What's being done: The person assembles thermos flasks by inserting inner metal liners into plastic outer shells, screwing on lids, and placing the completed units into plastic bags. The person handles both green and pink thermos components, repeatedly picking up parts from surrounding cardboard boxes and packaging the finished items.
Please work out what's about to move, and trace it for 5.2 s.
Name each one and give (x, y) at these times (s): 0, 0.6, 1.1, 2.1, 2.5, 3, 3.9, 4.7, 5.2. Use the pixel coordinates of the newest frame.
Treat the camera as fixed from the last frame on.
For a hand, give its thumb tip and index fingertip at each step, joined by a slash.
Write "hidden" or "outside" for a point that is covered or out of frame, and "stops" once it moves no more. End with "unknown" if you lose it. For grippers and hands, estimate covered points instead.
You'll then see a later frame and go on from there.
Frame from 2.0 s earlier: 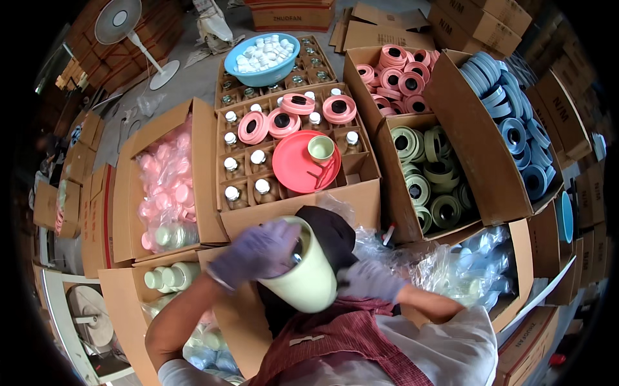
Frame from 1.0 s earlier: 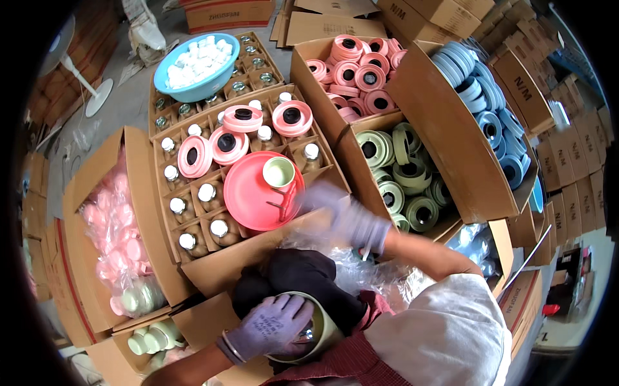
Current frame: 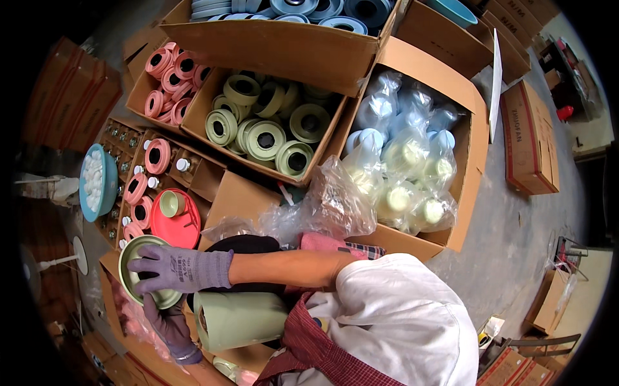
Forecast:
green thermos body: (240, 319) (240, 319) (240, 319) (239, 335) (242, 344) (217, 363) stops
green thermos base cap: (149, 272) (154, 299) (142, 307) (204, 320) (217, 317) (195, 306) (151, 308) (162, 297) (207, 320)
left hand: (150, 298)/(146, 279) (178, 326)/(156, 316) (133, 333)/(128, 312) (227, 336)/(202, 316) (204, 327)/(206, 311) (211, 327)/(177, 308) (175, 336)/(140, 313) (193, 319)/(150, 305) (231, 340)/(199, 318)
right hand: (163, 289)/(137, 279) (171, 299)/(156, 321) (168, 320)/(131, 314) (191, 300)/(194, 301) (202, 296)/(205, 298) (151, 262)/(176, 287) (150, 304)/(158, 303) (177, 285)/(179, 295) (194, 299)/(193, 297)

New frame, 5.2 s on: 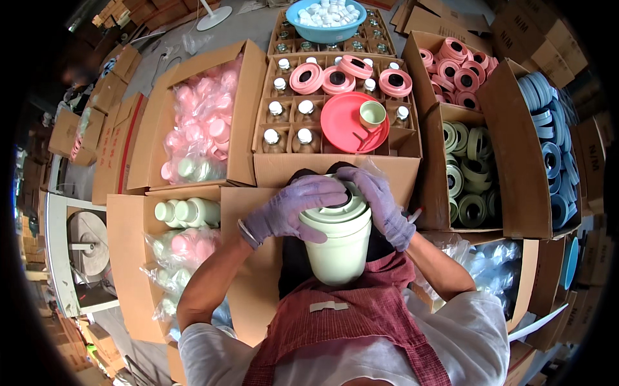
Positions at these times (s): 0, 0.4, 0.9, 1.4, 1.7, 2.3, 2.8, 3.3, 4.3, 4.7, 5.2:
green thermos body: (338, 249) (337, 254) (360, 263) (359, 247) (370, 249) (367, 240) (355, 274) (358, 255) (362, 268) (354, 265) (262, 109)
green thermos base cap: (335, 203) (337, 203) (403, 245) (412, 244) (422, 237) (417, 228) (409, 256) (410, 243) (417, 238) (402, 240) (223, 82)
left hand: (327, 239)/(343, 195) (315, 185)/(320, 166) (326, 241)/(324, 242) (335, 235)/(342, 223) (327, 224)/(334, 217) (320, 212)/(325, 206) (325, 241)/(332, 244) (316, 230)/(319, 225) (324, 247)/(327, 241) (319, 250)/(317, 243) (289, 161)/(277, 150)
right hand: (355, 182)/(341, 175) (356, 218)/(345, 192) (404, 247)/(397, 216) (415, 206)/(394, 207) (425, 231)/(410, 204) (417, 232)/(404, 198) (409, 296)/(391, 248) (408, 245)/(403, 202) (427, 272)/(400, 201) (403, 263)/(378, 221) (363, 137)/(359, 124)

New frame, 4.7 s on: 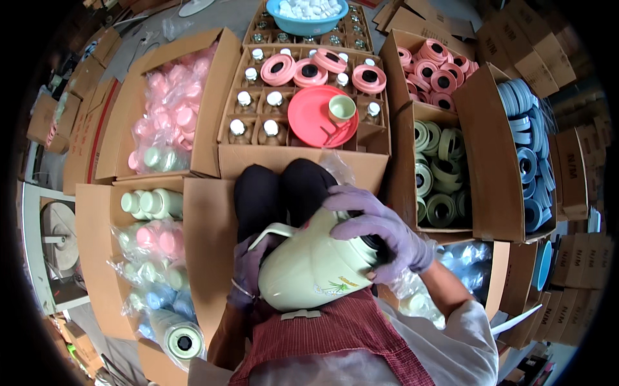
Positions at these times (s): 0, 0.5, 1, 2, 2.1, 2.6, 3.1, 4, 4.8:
green thermos body: (311, 265) (226, 115) (238, 205) (268, 284) (271, 285) (284, 281) (283, 220) (248, 94) (287, 213)
green thermos base cap: (363, 241) (190, 69) (257, 159) (320, 276) (324, 278) (343, 274) (340, 204) (213, 68) (270, 261)
green cup lid: (341, 108) (341, 108) (341, 108) (341, 108) (341, 108) (341, 108) (341, 108) (329, 98) (327, 126)
red two-pronged wrench: (335, 132) (335, 132) (311, 124) (358, 253) (359, 256) (380, 272) (357, 189) (323, 128) (323, 128)
left hand: (279, 247)/(277, 239) (251, 154)/(240, 142) (192, 202)/(194, 192) (269, 246)/(276, 247) (269, 253)/(275, 251) (265, 237)/(271, 239) (229, 214)/(230, 204) (239, 117)/(252, 107) (263, 179)/(271, 118)
right hand: (364, 265)/(338, 220) (331, 131)/(328, 118) (309, 114)/(310, 122) (361, 280)/(341, 274) (359, 283)/(345, 281) (365, 288)/(369, 285) (340, 181)/(345, 198) (324, 112)/(332, 103) (311, 102)/(298, 114)

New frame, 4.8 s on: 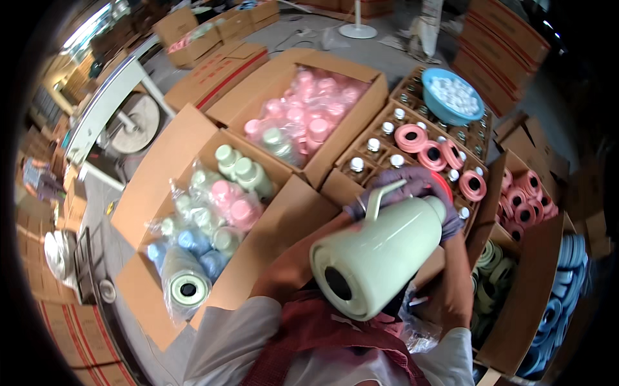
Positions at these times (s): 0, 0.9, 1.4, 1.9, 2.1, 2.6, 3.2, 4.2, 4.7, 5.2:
green thermos body: (377, 256) (371, 257) (378, 261) (371, 272) (371, 272) (371, 272) (367, 277) (310, 254) (294, 138) (301, 158)
green cup lid: (434, 210) (393, 201) (409, 218) (403, 223) (403, 223) (403, 223) (403, 230) (256, 213) (288, 112) (301, 157)
clear plastic bag: hidden hidden (312, 113) (326, 101) (362, 118) (416, 170) (408, 227) (283, 239) (291, 133) (302, 153)
left hand: (378, 221)/(406, 182) (302, 163)/(303, 156) (309, 116)/(298, 110) (326, 93)/(328, 90) (360, 111)/(366, 99) (381, 165)/(383, 167) (339, 262)/(339, 264) (268, 254)/(278, 245) (274, 139)/(277, 131) (268, 124)/(262, 120)
right hand: (431, 185)/(416, 188) (411, 215)/(399, 204) (422, 208)/(410, 212) (393, 173)/(394, 158) (376, 128)/(372, 128) (425, 151)/(433, 147) (417, 256)/(431, 242) (376, 286)/(362, 271) (330, 156)/(330, 139) (306, 172)/(297, 157)

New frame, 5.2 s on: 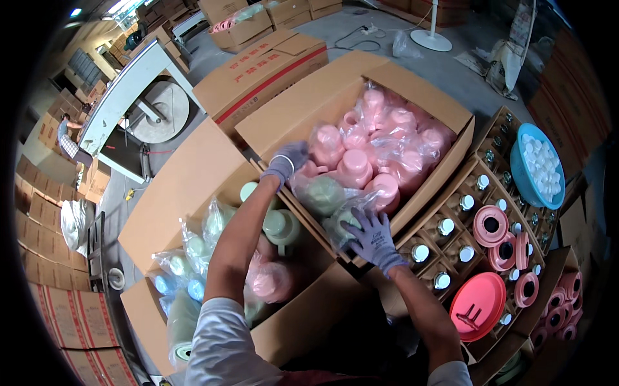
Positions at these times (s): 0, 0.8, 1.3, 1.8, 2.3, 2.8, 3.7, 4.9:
pink thermos body: (383, 197) (433, 244) outside outside outside outside outside (418, 368)
pink cup lid: (385, 186) (355, 293) (465, 311) (471, 311) (471, 314) stops
silver thermos liner: (504, 320) (504, 320) (504, 320) (497, 311) (514, 350) (441, 372) outside hidden
left hand: (310, 159)/(303, 151) (368, 327)/(382, 314) (462, 330)/(485, 303) (473, 331)/(480, 319) (502, 311)/(505, 311) (461, 360)/(484, 322) (345, 370)/(359, 350) (434, 370)/(444, 355)
right hand: (350, 245)/(343, 224) (499, 228)/(476, 210) (450, 383)/(441, 372) (491, 310)/(501, 303) outside outside outside outside

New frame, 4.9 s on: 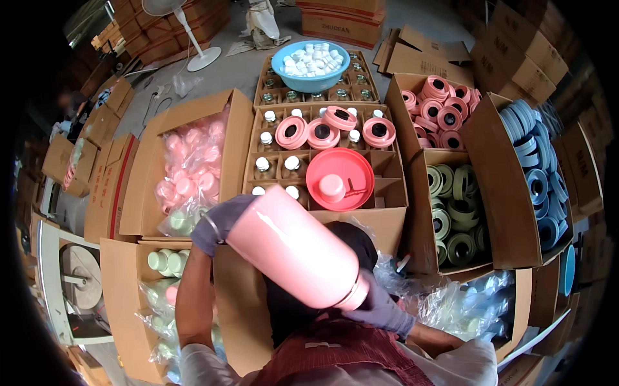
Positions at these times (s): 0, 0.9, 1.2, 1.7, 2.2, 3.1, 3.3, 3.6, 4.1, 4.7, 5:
pink thermos body: (295, 249) (323, 286) (323, 286) (323, 286) (323, 286) (323, 286) (323, 286) (323, 286) (323, 296) (353, 300) (347, 288)
pink thermos base cap: (378, 132) (334, 158) (334, 165) (309, 177) (311, 203) (308, 191) (314, 155) (323, 220) (318, 255) (405, 285) (403, 284)
left hand: (275, 234)/(279, 221) (320, 167)/(310, 152) (335, 192)/(326, 164) (326, 214)/(310, 177) (319, 243)/(307, 185) (309, 227)/(289, 167) (329, 201)/(308, 156) (314, 263)/(319, 223) (307, 292)/(318, 254) (324, 283)/(325, 273) (340, 308)/(348, 294)
right hand: (348, 311)/(357, 270) (355, 158)/(353, 144) (344, 175)/(347, 153) (325, 192)/(315, 170) (315, 222)/(293, 209) (304, 204)/(285, 184) (307, 192)/(302, 161) (333, 216)/(325, 215) (333, 236)/(320, 237) (393, 274)/(388, 258) (399, 255)/(385, 258)

